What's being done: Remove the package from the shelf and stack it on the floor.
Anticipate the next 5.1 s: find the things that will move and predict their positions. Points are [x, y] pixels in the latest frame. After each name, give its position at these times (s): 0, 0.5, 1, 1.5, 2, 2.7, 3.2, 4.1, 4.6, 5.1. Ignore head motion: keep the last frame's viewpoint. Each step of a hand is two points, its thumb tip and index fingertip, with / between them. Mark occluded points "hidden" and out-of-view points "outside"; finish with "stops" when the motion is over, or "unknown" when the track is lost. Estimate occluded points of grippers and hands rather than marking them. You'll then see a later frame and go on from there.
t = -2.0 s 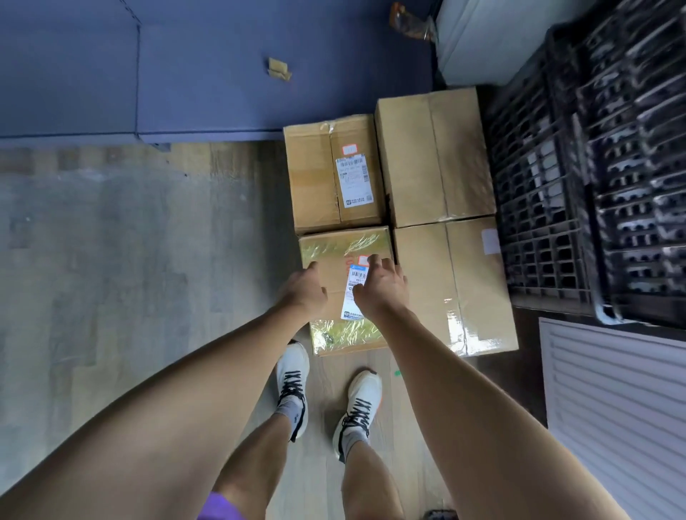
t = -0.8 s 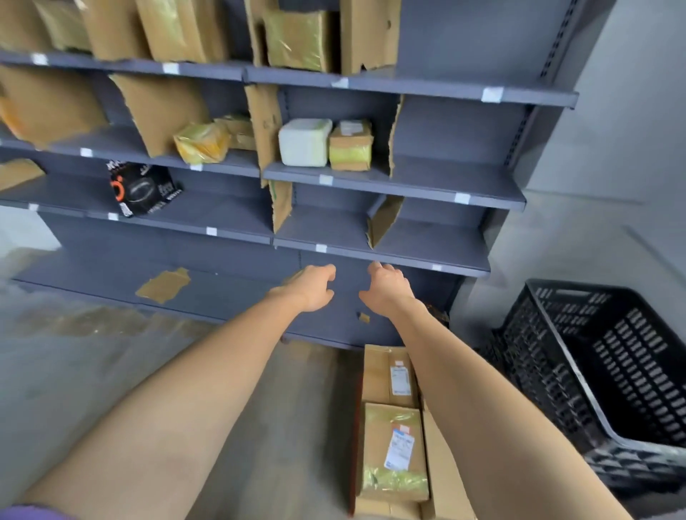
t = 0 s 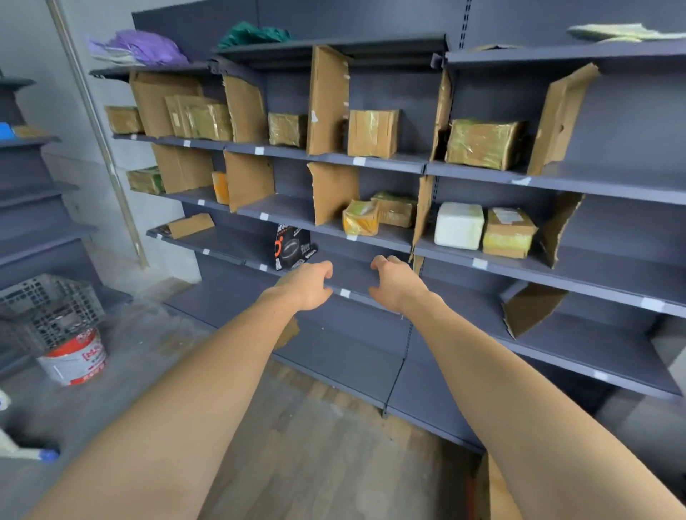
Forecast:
flat cardboard box with red print: [186, 115] [186, 115] [186, 115] [186, 115] [186, 115] [181, 117] [192, 123] [152, 119] [119, 123] [115, 131]
left hand: [328, 288]/[327, 277] [288, 202]/[287, 195] [233, 177]/[232, 170] [161, 145]/[160, 139] [146, 129]/[146, 124] [167, 106]/[162, 95] [184, 104]/[175, 97] [132, 103]/[122, 84] [94, 115]/[95, 89] [79, 130]/[83, 101]
right hand: [376, 286]/[377, 266] [324, 209]/[328, 197] [261, 180]/[263, 168] [195, 153]/[196, 141] [177, 133]/[178, 125] [184, 106]/[185, 101] [188, 109]/[189, 106] [154, 115]/[158, 103] [114, 126]/[114, 95] [98, 133]/[109, 108]

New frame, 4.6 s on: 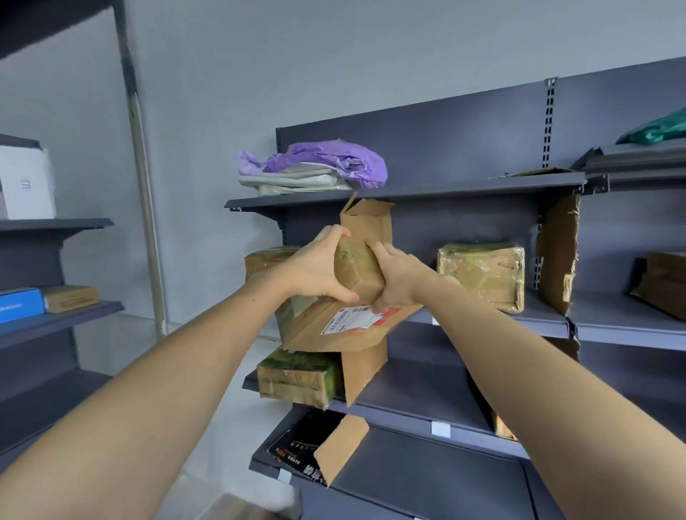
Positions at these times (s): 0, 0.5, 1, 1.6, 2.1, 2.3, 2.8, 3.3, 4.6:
flat cardboard box with red print: [352, 300] [347, 321] [474, 404] outside hidden hidden hidden hidden hidden
left hand: [361, 300]/[352, 237] [312, 342]/[309, 262] [409, 394]/[413, 344] outside unknown
right hand: [372, 314]/[367, 244] [361, 343]/[375, 276] [463, 406]/[510, 341] outside unknown

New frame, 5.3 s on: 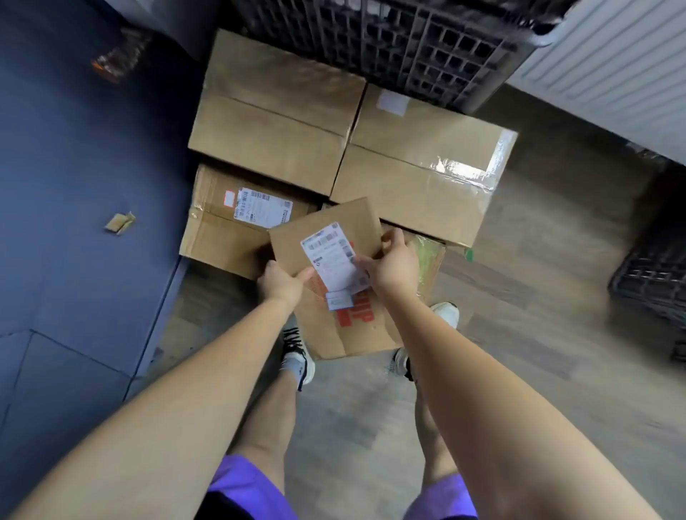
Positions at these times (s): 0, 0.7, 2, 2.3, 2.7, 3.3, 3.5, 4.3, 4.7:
flat cardboard box with red print: [339, 279] [275, 262] [255, 220] [249, 216] [248, 217] [248, 217] [248, 217] hidden hidden
left hand: [314, 270]/[287, 268] [242, 268]/[195, 243] [214, 233]/[178, 234] [197, 240]/[168, 234] [153, 273]/[139, 256] unknown
right hand: [353, 258]/[378, 247] [280, 234]/[284, 212] [295, 227]/[291, 191] [292, 219]/[291, 192] [263, 236]/[257, 192] unknown

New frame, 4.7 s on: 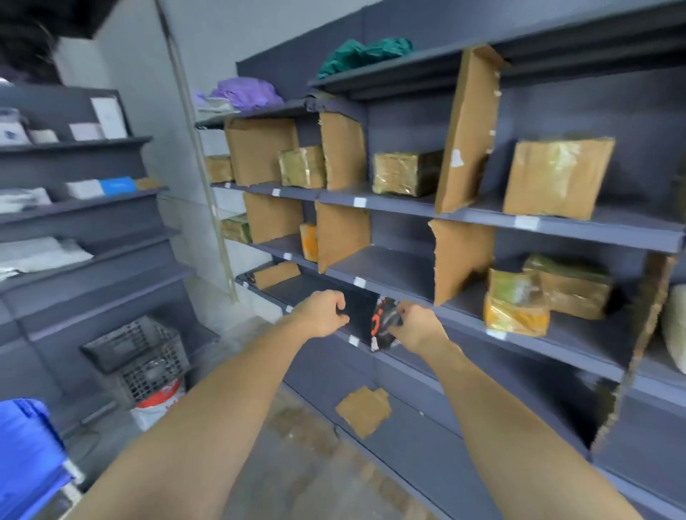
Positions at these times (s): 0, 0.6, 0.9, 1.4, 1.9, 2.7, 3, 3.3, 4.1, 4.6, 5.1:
yellow-taped box with green marks: [302, 167] [302, 167] [302, 167] [302, 167] [300, 167] [273, 168] [258, 170] [253, 174] [264, 199] [284, 213] [333, 244]
left hand: [348, 316]/[342, 308] [259, 259]/[258, 256] [237, 231]/[234, 228] [248, 191]/[248, 191] [281, 173]/[278, 169] [258, 172]/[261, 170] [244, 175]/[245, 175] [236, 182]/[238, 181] [244, 216]/[249, 211] [259, 232]/[267, 222] [305, 260]/[315, 250]
right hand: [397, 326]/[399, 320] [296, 263]/[301, 254] [264, 226]/[270, 217] [284, 182]/[291, 174] [304, 176]/[323, 170] [274, 180]/[282, 177] [249, 186]/[268, 179] [248, 192]/[262, 188] [255, 230]/[268, 219] [270, 253]/[282, 243] [308, 279]/[317, 274]

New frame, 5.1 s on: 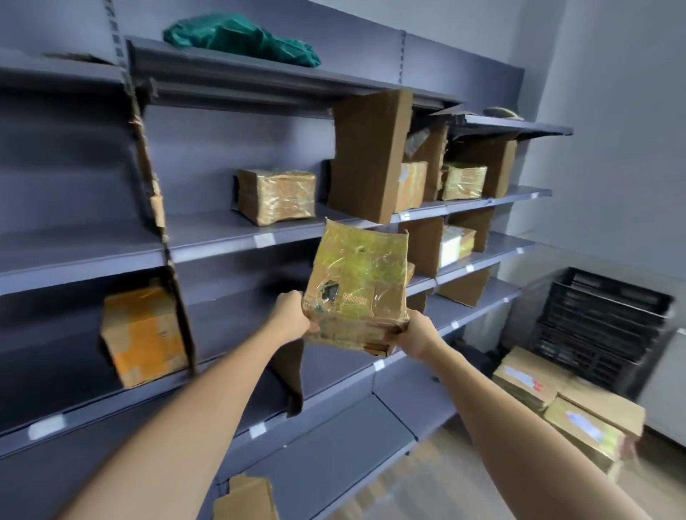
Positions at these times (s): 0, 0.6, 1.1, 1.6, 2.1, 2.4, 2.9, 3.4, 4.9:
yellow-taped box with green marks: [358, 287] [474, 320] [559, 315] [582, 325] [592, 288] [597, 285] [597, 299] [586, 298] [590, 401]
left hand: [321, 334]/[311, 316] [447, 340]/[429, 323] [519, 324]/[510, 311] [534, 324]/[537, 323] [554, 292]/[559, 292] [561, 293]/[566, 292] [568, 305]/[571, 305] [583, 309]/[564, 309] [608, 420]/[586, 421]
right hand: [387, 337]/[386, 325] [501, 357]/[513, 357] [587, 353]/[599, 353] [600, 360]/[612, 358] [612, 311]/[610, 305] [610, 299]/[609, 298] [608, 305]/[615, 313] [597, 305]/[604, 308] [604, 402]/[599, 397]

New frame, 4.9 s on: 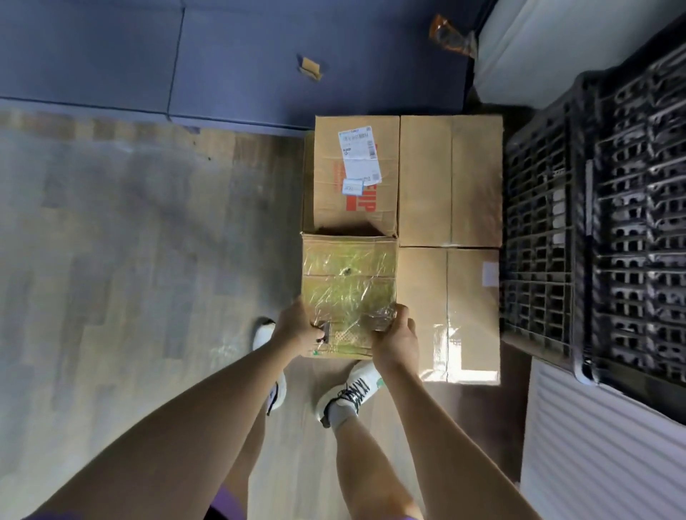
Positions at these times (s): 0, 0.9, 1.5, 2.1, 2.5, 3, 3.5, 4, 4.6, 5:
left hand: [321, 333]/[299, 300] [276, 270]/[261, 232] unknown
right hand: [366, 320]/[390, 308] [371, 275]/[388, 239] unknown

